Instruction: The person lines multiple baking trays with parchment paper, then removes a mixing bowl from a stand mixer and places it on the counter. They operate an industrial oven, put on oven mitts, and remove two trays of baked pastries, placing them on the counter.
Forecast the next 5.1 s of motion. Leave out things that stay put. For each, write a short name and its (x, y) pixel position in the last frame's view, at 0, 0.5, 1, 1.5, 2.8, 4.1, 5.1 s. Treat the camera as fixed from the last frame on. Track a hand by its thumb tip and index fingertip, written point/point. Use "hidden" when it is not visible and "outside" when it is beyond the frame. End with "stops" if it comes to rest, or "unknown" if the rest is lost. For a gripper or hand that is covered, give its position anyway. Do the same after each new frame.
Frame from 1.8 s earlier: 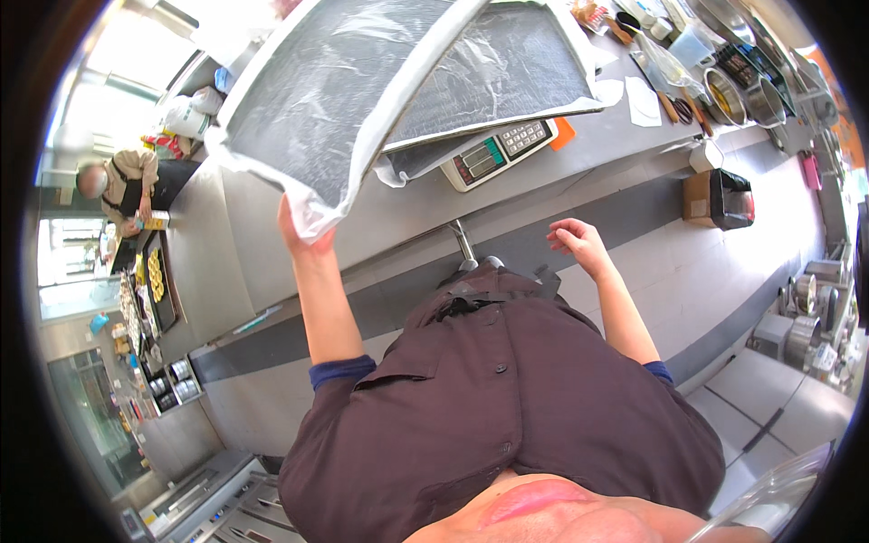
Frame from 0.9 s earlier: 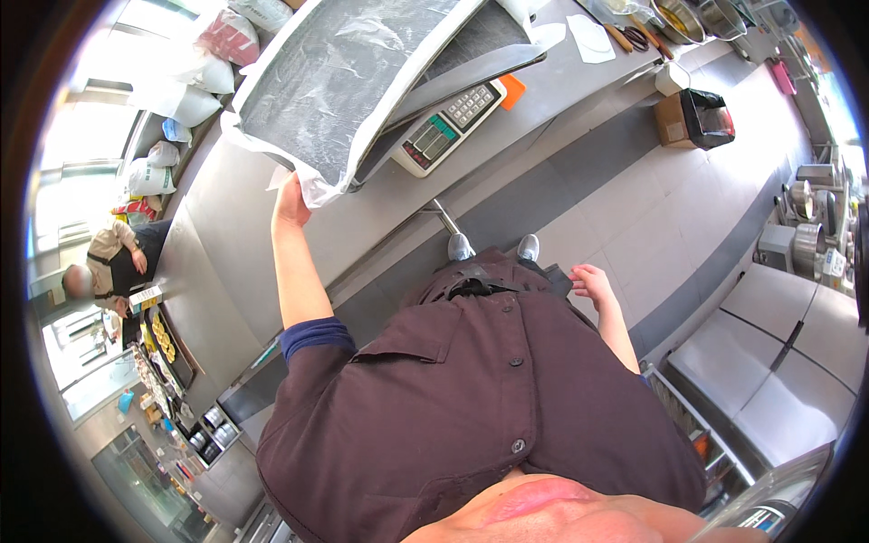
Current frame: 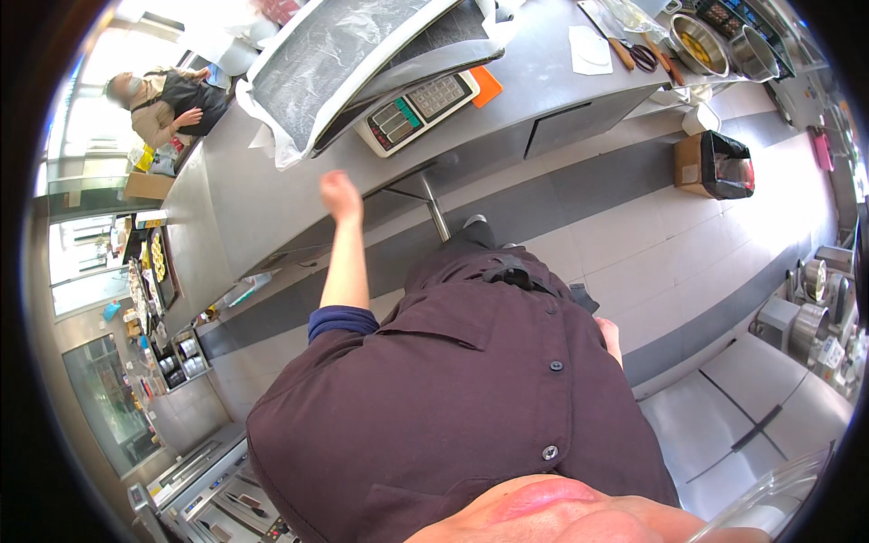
orange plastic dough scraper: (485, 86) (485, 86) (485, 86) (485, 86) (515, 74) (553, 48) hidden
left hand: (337, 173)/(339, 173) (463, 120)/(459, 93) (458, 113)/(449, 85) (461, 110)/(447, 87) (535, 118)/(523, 93) (567, 71)/(544, 65) (529, 154)/(521, 154)
right hand: (597, 316)/(592, 318) (610, 317)/(604, 335) (601, 315)/(596, 326) (602, 302)/(591, 312) (607, 278)/(595, 287) outside (667, 12)/(655, 8)

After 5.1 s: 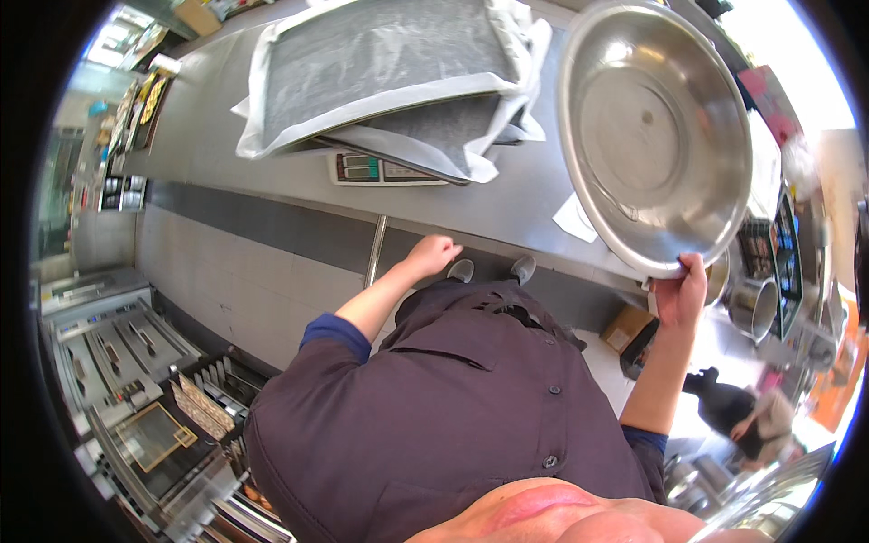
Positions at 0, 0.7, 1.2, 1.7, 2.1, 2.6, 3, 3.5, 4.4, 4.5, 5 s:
large shallow steel basin: (652, 136) (295, 78) (307, 106) (307, 106) (307, 106) (307, 106) (307, 106) hidden hidden hidden hidden
left hand: (455, 257)/(452, 251) (401, 376)/(404, 377) (379, 334)/(383, 332) (435, 195)/(431, 169) (440, 180)/(429, 167) (500, 245)/(490, 242) (530, 325)/(523, 317) (638, 344)/(634, 340) (712, 386)/(711, 382) (721, 397)/(722, 393) (708, 495)/(708, 497)
right hand: (681, 250)/(675, 234) (415, 41)/(408, 46) (416, 44)/(415, 55) (607, 241)/(586, 235) (565, 383)/(559, 384) (567, 413)/(559, 413) (637, 422)/(622, 421) (627, 451)/(626, 445) (666, 484)/(665, 481) (667, 486)/(666, 484) (658, 513)/(653, 517)

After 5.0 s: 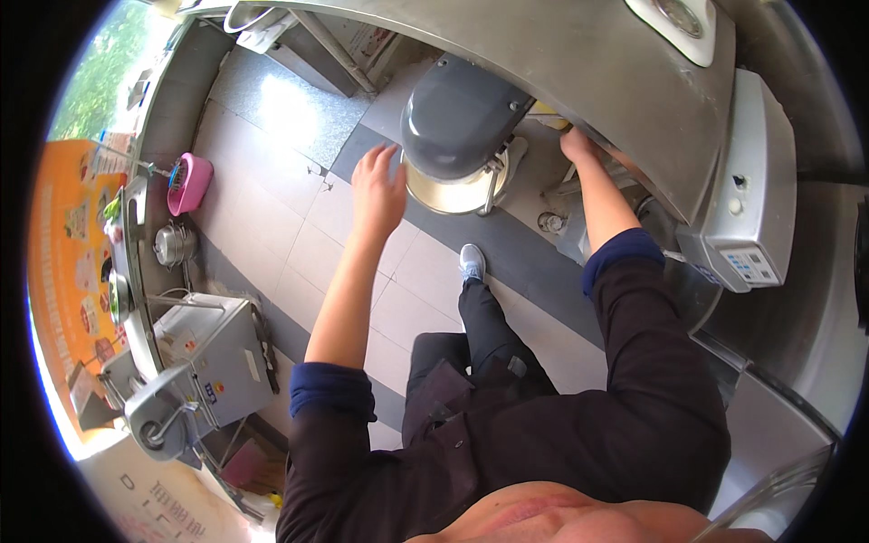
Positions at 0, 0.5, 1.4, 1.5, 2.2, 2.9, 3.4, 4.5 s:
mixer's metal bowl-lift lever: (550, 117) (522, 167) (545, 149) stops
left hand: (400, 169)/(393, 149) (472, 95)/(455, 71) (469, 86)/(459, 65) stops
right hand: (564, 132)/(575, 116) (526, 181)/(533, 179) (522, 177)/(533, 175) (518, 179)/(525, 177) (509, 147)/(516, 141) stops

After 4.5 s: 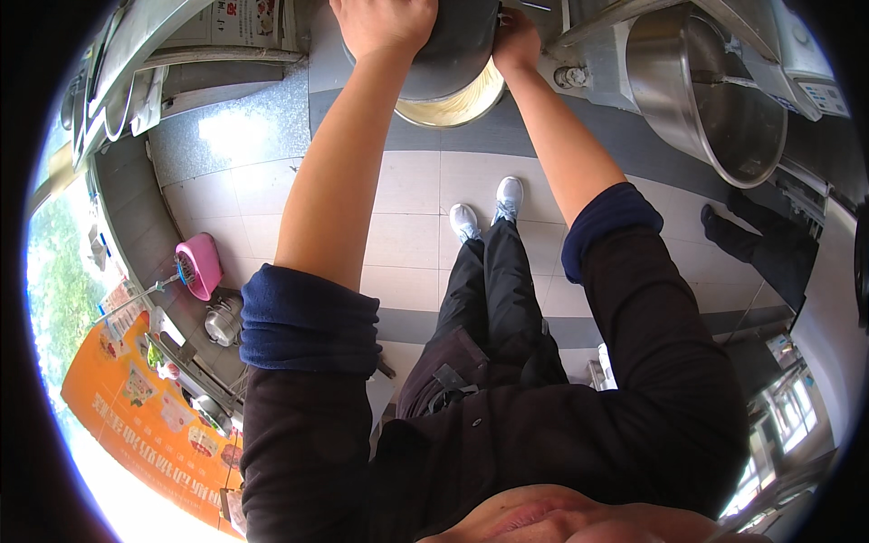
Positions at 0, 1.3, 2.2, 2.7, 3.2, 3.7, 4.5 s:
mixer's metal bowl-lift lever: (536, 7) (531, 80) (496, 96) stops
left hand: outside (353, 1)/outside (411, 28)/(417, 31) (417, 30)/(415, 32) (419, 28)/(422, 32) (426, 26)/(426, 27) (421, 66)/(419, 73)
right hand: (499, 23)/(502, 11) (537, 110)/(529, 118) (444, 87)/(440, 87) (438, 83)/(430, 93) (439, 81)/(433, 90) (447, 73)/(444, 90) (467, 37)/(477, 19)

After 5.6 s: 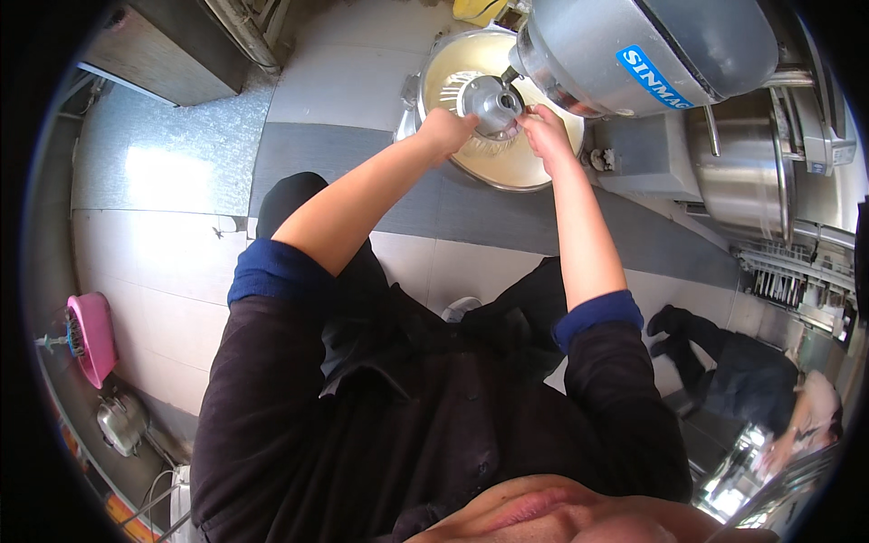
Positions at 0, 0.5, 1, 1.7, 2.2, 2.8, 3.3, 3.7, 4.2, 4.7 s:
steel mixing bowl of batter: (500, 110) (503, 111) (502, 119) (366, 226) (357, 273) (330, 275) (326, 282) (333, 262) (326, 262) (324, 260)
wire whisk attachment: (485, 109) (488, 119) (494, 124) (360, 232) (355, 301) (317, 303) (303, 311) (264, 364) (305, 287) (342, 235)
left hand: (477, 117)/(461, 139) (472, 149)/(469, 148) (485, 142)/(479, 144) (357, 256)/(360, 255) (357, 335)/(357, 326) (320, 306)/(317, 298) (298, 300)/(290, 289) (287, 283)/(284, 282) (259, 252)/(257, 256) (251, 239)/(263, 251)
right hand: (518, 110)/(518, 112) (547, 170)/(541, 174) (551, 169)/(550, 171) (434, 206)/(441, 211) (433, 299)/(432, 291) (353, 320)/(325, 277) (320, 312)/(288, 277) (307, 312)/(266, 257) (308, 259)/(308, 213) (395, 138)/(397, 110)

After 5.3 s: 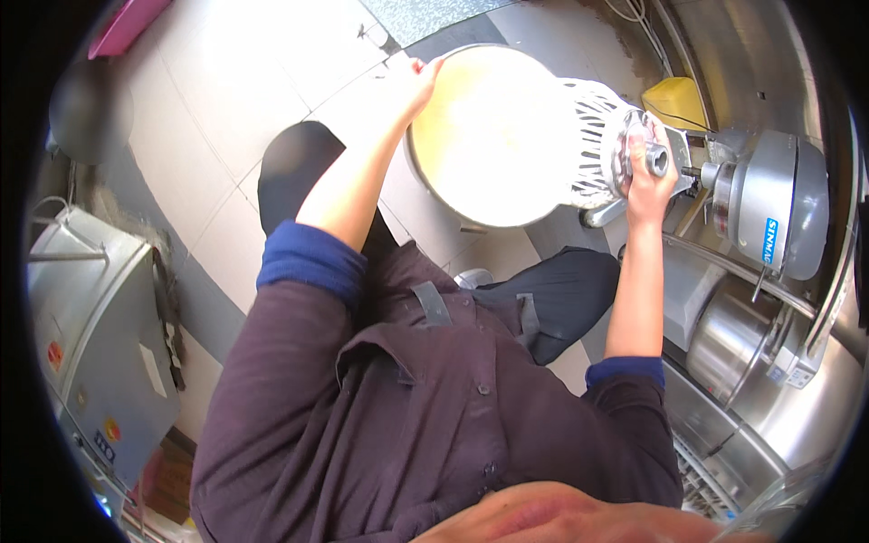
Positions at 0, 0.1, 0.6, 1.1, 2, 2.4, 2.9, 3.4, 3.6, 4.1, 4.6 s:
steel mixing bowl of batter: (490, 136) (491, 138) (496, 137) (495, 136) (503, 129) (507, 127) (508, 128) (513, 131) (512, 131) (515, 134) (518, 134)
wire whisk attachment: (591, 145) (593, 141) (595, 141) (598, 145) (606, 146) (610, 142) (611, 144) (617, 148) (612, 143) (617, 148) (626, 154)
left hand: (444, 62)/(425, 76) (443, 61)/(425, 76) (451, 62)/(438, 80) (459, 55)/(440, 67) (452, 60)/(455, 48) (446, 63)/(450, 57) (447, 68)/(455, 57) (453, 66)/(459, 55) (455, 67)/(460, 56) (459, 70)/(464, 62) (464, 69)/(471, 57)
right hand: (636, 134)/(644, 119) (635, 148)/(656, 121) (648, 158)/(657, 122) (659, 149)/(654, 127) (643, 165)/(665, 132) (669, 180)/(680, 137) (664, 151)/(668, 136) (673, 148)/(668, 137) (673, 147)/(656, 132) (682, 155)/(669, 145) (673, 174)/(676, 146)

